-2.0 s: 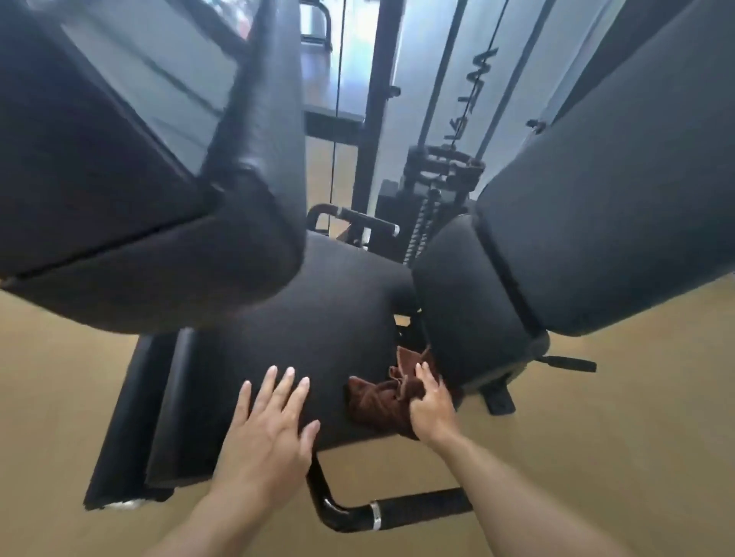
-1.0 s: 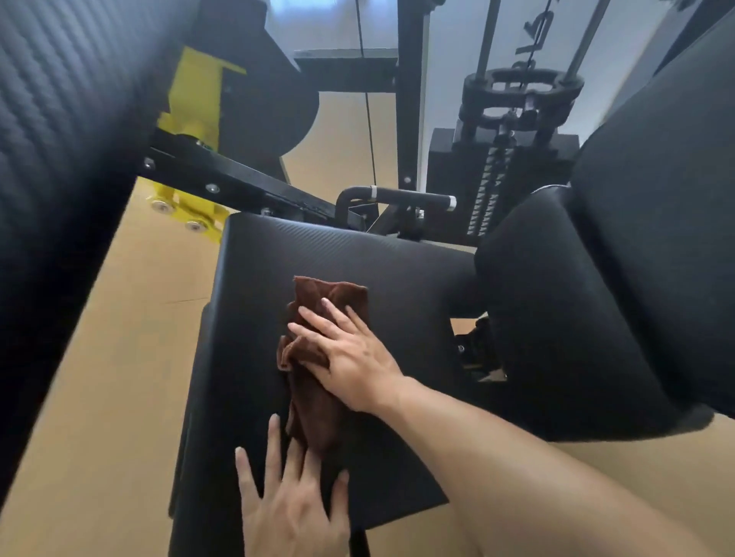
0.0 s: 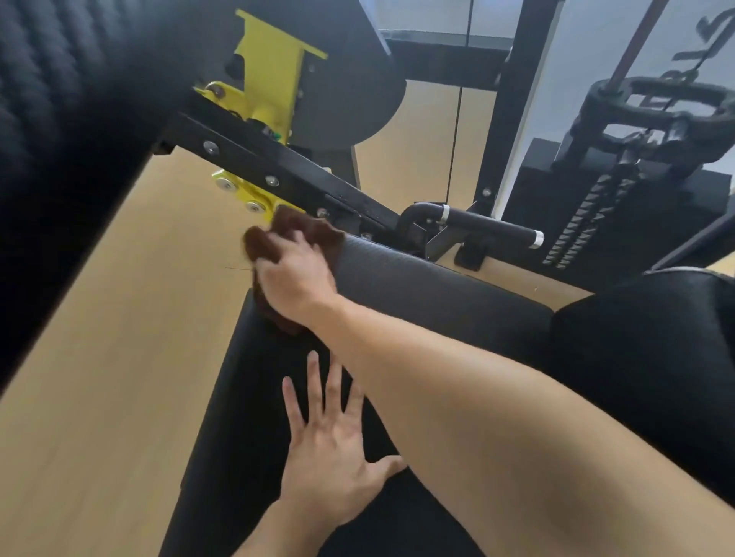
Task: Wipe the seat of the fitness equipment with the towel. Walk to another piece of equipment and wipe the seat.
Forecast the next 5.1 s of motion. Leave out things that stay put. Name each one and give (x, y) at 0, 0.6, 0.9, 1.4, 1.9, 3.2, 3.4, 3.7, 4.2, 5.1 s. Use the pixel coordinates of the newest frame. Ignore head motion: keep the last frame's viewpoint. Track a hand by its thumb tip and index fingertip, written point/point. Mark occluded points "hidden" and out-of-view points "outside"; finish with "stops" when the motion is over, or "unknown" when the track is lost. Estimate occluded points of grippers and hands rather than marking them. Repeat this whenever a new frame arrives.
brown towel: (287, 253) outside outside hidden hidden hidden hidden hidden hidden hidden
left hand: (408, 442)/(362, 354) outside outside unknown
right hand: (267, 254)/(265, 241) outside outside/(470, 538) unknown

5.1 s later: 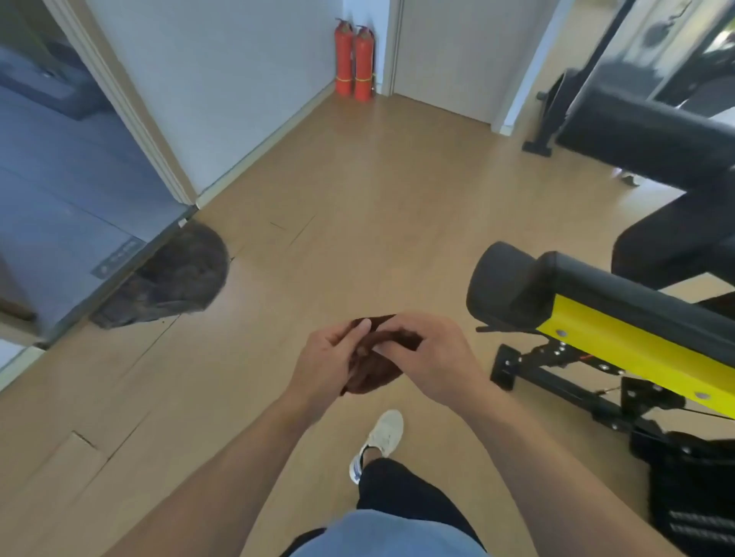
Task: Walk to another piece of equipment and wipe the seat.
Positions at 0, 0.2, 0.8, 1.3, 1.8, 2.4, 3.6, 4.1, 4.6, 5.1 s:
brown towel: (373, 358) (371, 282) (398, 180) (479, 181) (526, 204) (529, 238) (495, 259) (542, 276) (503, 259) (561, 295)
left hand: (366, 319)/(382, 338) (356, 243)/(375, 260) (408, 162)/(398, 174) (503, 162)/(504, 167) (515, 185)/(510, 209) (528, 216)/(543, 224) (499, 245)/(507, 248) (527, 240)/(527, 246) (529, 237)/(526, 243) (536, 250)/(532, 255)
right hand: (381, 342)/(373, 344) (361, 257)/(365, 259) (399, 190)/(415, 191) (482, 179)/(482, 181) (552, 192)/(551, 201) (551, 263)/(543, 264) (481, 246)/(502, 264) (547, 262)/(559, 275) (491, 244)/(505, 256) (566, 287)/(577, 301)

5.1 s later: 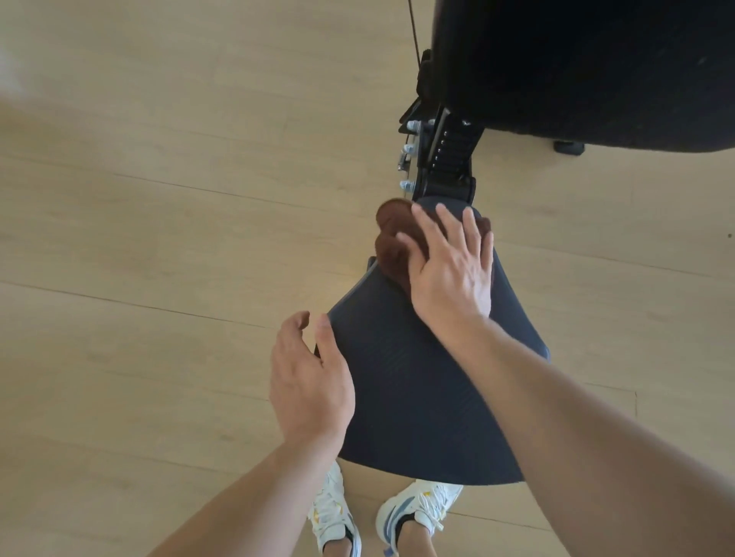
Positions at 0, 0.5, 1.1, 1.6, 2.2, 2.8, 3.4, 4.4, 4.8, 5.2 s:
brown towel: (419, 243) (324, 318) (417, 223) (490, 330) (474, 226) (403, 240) (517, 410) (501, 287) (436, 256) (354, 264)
left hand: (315, 318)/(309, 312) (306, 331)/(268, 304) (324, 322)/(288, 303) (328, 323)/(296, 305) (330, 324)/(301, 308) (320, 328)/(298, 306) (322, 320)/(297, 301) (322, 325)/(313, 314) (324, 323)/(314, 314) (304, 329)/(256, 302)
right hand: (409, 234)/(420, 207) (280, 308)/(325, 314) (422, 220)/(429, 194) (430, 339)/(483, 292) (456, 233)/(482, 204) (360, 252)/(367, 230) (485, 428)/(507, 385) (483, 303)/(501, 267) (398, 266)/(412, 225) (322, 259)/(368, 264)

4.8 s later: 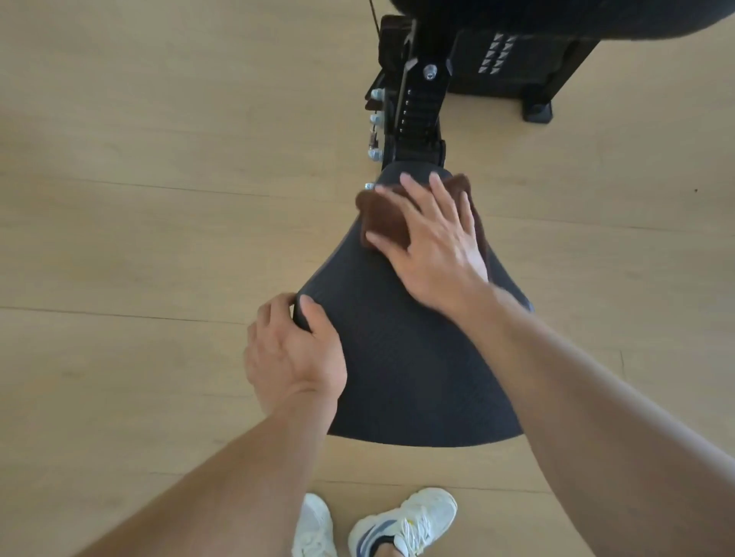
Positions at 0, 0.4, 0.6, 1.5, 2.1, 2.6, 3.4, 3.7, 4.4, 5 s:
brown towel: (411, 218) (327, 234) (296, 272) (526, 361) (487, 211) (375, 200) (335, 370) (314, 388) (345, 426) (401, 405)
left hand: (301, 298)/(291, 292) (279, 303)/(225, 281) (248, 321)/(206, 301) (293, 301)/(280, 296) (297, 309)/(296, 304) (269, 320)/(256, 303) (255, 420)/(296, 432) (276, 439)/(291, 452) (250, 418)/(259, 377) (269, 432)/(192, 417)
right hand: (372, 231)/(384, 189) (291, 229)/(342, 233) (255, 261)/(308, 285) (487, 380)/(553, 322) (461, 204)/(488, 223) (320, 215)/(342, 193) (355, 412)/(408, 331) (346, 403)/(361, 389) (505, 420)/(502, 420) (495, 435)/(534, 367)

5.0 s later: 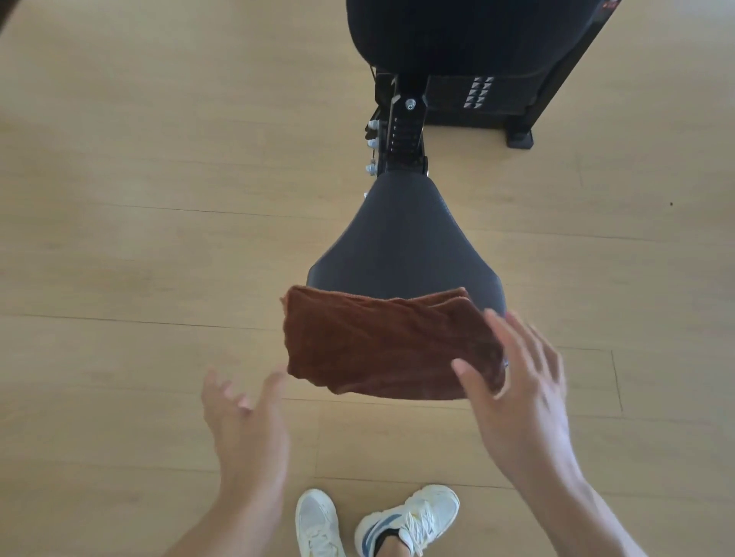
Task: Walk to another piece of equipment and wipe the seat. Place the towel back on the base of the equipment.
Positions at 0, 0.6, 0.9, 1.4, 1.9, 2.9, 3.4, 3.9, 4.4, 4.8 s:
brown towel: (388, 345) (385, 274) (392, 221) (434, 242) (441, 193) (371, 348) (343, 292) outside outside hidden
left hand: (287, 361)/(227, 358) (340, 269)/(317, 250) (344, 212)/(334, 221) (456, 251)/(439, 214) (445, 185)/(434, 176) (327, 343)/(332, 310) (293, 309)/(303, 297) outside/(335, 502) outside unknown
right hand: (459, 362)/(488, 311) (359, 275)/(356, 244) (362, 221)/(358, 192) (470, 258)/(489, 226) (455, 194)/(446, 203) (352, 364)/(353, 331) (319, 306)/(311, 280) outside/(382, 465) unknown

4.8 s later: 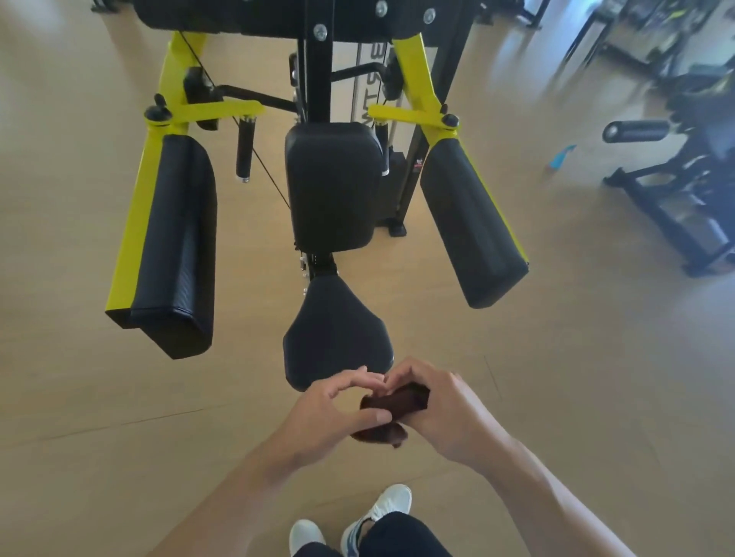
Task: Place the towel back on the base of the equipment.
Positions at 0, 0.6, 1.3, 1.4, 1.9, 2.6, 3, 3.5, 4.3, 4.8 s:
brown towel: (390, 413) (474, 393) (659, 363) (688, 350) outside outside outside outside outside outside
left hand: (391, 417)/(388, 383) (441, 379)/(461, 376) (619, 345)/(651, 350) (643, 338)/(681, 344) outside outside outside outside outside outside
right hand: (396, 413)/(389, 391) (485, 394)/(490, 375) (679, 362)/(681, 354) (708, 351)/(701, 344) outside outside outside outside outside outside

